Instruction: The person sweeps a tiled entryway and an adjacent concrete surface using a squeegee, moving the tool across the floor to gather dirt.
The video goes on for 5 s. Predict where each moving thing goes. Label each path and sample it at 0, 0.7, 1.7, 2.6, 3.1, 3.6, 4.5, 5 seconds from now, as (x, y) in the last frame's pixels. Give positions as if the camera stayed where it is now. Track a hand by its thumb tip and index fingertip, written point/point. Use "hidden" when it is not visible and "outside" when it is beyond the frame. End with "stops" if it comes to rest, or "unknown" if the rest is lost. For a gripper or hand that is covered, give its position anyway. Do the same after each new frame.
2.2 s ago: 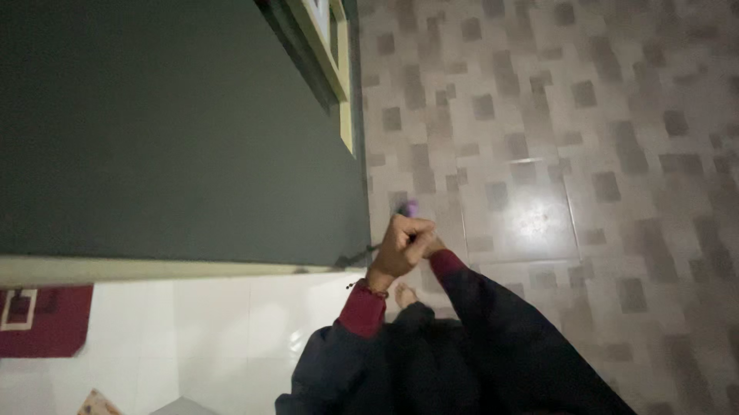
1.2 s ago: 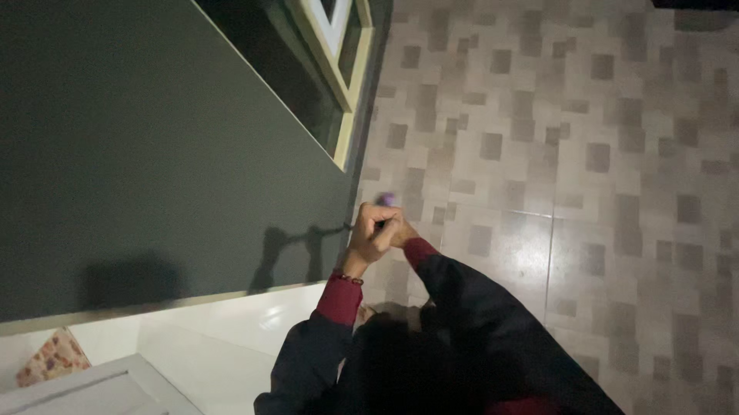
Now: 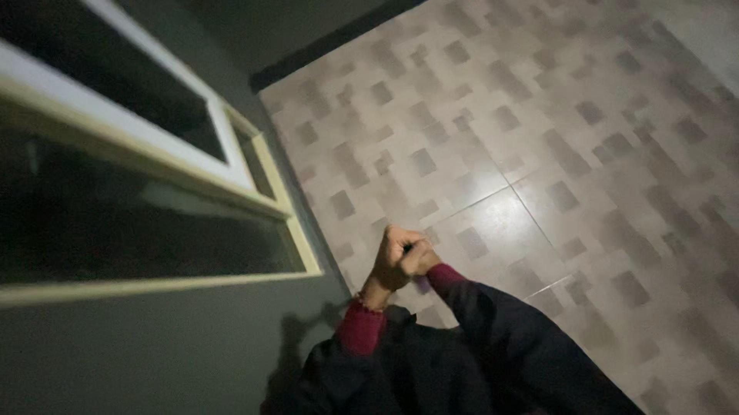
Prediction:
purple squeegee with a long grey handle: (421, 282) (465, 144) (397, 100) (378, 82) (397, 61) (282, 80) (293, 39) (299, 41)
left hand: (429, 246)/(419, 260) (412, 217)/(396, 223) (358, 121)/(347, 126) (345, 50)/(341, 62) (340, 28)/(333, 41) (308, 3)/(296, 14) outside outside
right hand: (396, 263)/(400, 256) (424, 197)/(433, 199) (383, 146)/(384, 154) (364, 112)/(367, 119) (372, 98)/(378, 101) (317, 91)/(321, 93) (313, 46)/(316, 54) (313, 60)/(318, 64)

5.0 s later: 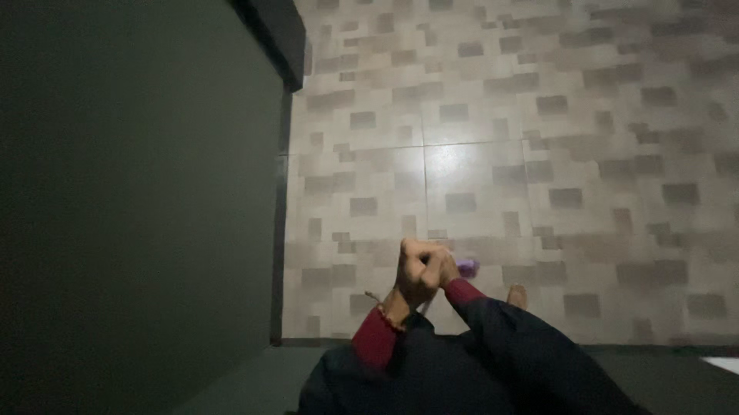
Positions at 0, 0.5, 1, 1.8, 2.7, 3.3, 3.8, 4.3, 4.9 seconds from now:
purple squeegee with a long grey handle: (464, 267) (414, 171) (400, 296) (325, 209) (318, 264) (295, 272) (268, 291) (298, 157) (299, 278)
left hand: (446, 253)/(441, 262) (460, 292)/(443, 302) (404, 209)/(389, 232) (358, 188)/(345, 209) (336, 212)/(325, 225) (321, 286)/(323, 292) (286, 310)/(277, 306) (274, 270)/(275, 268) (268, 271)/(256, 269)
right hand: (422, 260)/(424, 257) (413, 230)/(420, 233) (376, 261)/(375, 242) (348, 212)/(352, 205) (357, 231)/(364, 232) (358, 265)/(376, 278) (326, 287)/(345, 300) (322, 211)/(333, 216) (304, 279)/(300, 274)

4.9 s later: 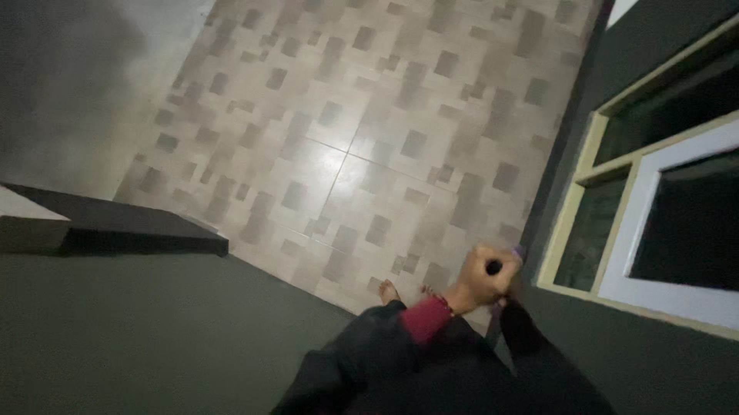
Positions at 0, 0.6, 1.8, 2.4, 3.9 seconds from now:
purple squeegee with a long grey handle: (517, 252) (357, 210) (302, 165) (231, 168) (161, 157)
left hand: (517, 266)/(505, 283) (380, 215)/(377, 225) (350, 171)/(350, 162) (294, 198)/(292, 195) (246, 192)/(241, 196)
right hand: (505, 260)/(497, 263) (369, 224)/(370, 222) (329, 147)/(329, 159) (201, 163)/(214, 176) (177, 181)/(187, 193)

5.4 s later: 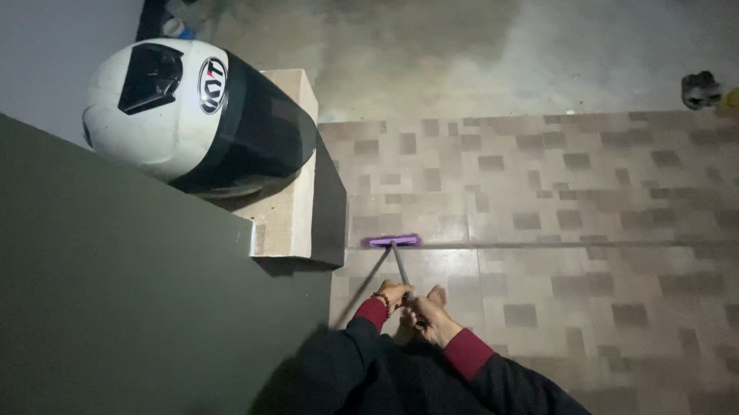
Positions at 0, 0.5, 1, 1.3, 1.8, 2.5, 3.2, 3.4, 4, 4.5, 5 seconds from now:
purple squeegee with a long grey handle: (395, 246) (388, 241) (395, 186) (407, 211) (392, 128) (380, 151) (355, 85) (349, 74) (336, 102) (339, 69) (317, 61)
left hand: (414, 285)/(409, 291) (403, 297)/(400, 304) (378, 217)/(387, 220) (381, 204)/(388, 207) (374, 200)/(381, 203) (365, 183)/(374, 188) (350, 189)/(360, 191) (349, 175)/(358, 176) (343, 152)/(356, 154) (353, 120)/(363, 123) (345, 115)/(354, 119)
right hand: (407, 300)/(403, 303) (397, 312)/(394, 322) (402, 229)/(404, 234) (447, 264)/(444, 269) (399, 187)/(402, 193) (411, 213)/(411, 220) (389, 159)/(389, 154) (384, 134)/(383, 139) (389, 159)/(387, 168) (404, 124)/(401, 131) (382, 105)/(377, 107)

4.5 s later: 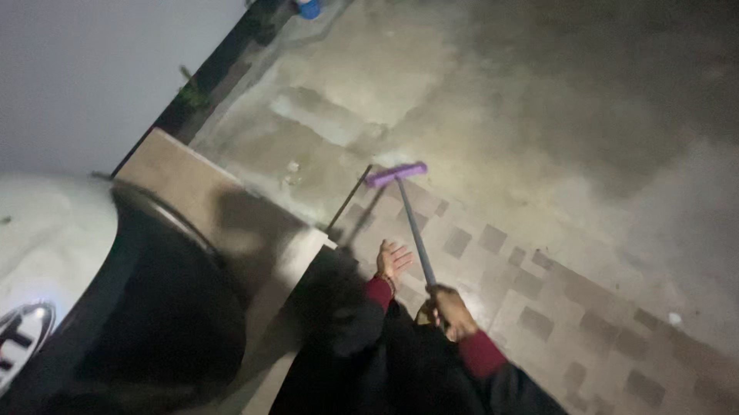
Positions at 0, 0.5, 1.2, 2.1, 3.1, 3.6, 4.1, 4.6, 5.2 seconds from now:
purple squeegee with a long grey handle: (400, 181) (383, 154) (459, 230) (521, 313) outside outside outside outside outside
left hand: (385, 238)/(399, 239) (381, 227)/(392, 229) (467, 291)/(467, 276) (450, 296)/(455, 297) outside outside outside outside outside
right hand: (434, 291)/(426, 297) (427, 243)/(420, 244) (475, 277)/(454, 261) (474, 320)/(443, 290) outside outside outside outside outside

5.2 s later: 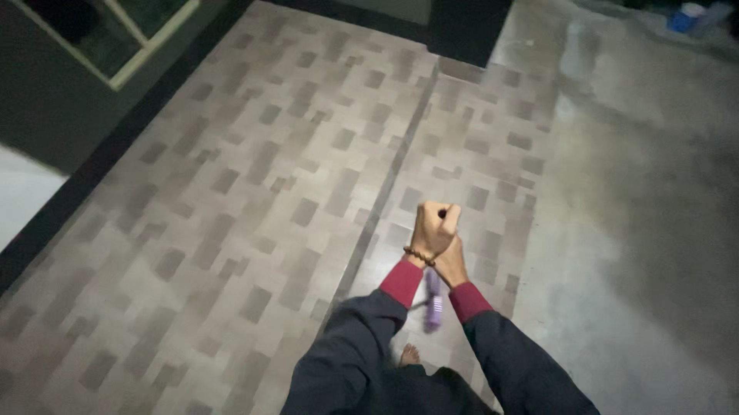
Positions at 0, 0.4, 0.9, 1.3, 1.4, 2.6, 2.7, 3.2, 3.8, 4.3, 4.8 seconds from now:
purple squeegee with a long grey handle: (433, 300) (355, 320) (434, 345) (435, 403) outside outside outside outside outside outside outside
left hand: (455, 209)/(448, 226) (359, 237)/(359, 252) (402, 316)/(396, 332) (396, 337)/(393, 353) (381, 346)/(375, 367) outside outside outside outside outside outside
right hand: (423, 244)/(430, 234) (351, 266)/(357, 255) (403, 325)/(407, 323) (400, 360)/(401, 348) (376, 355)/(378, 350) outside outside outside outside outside outside

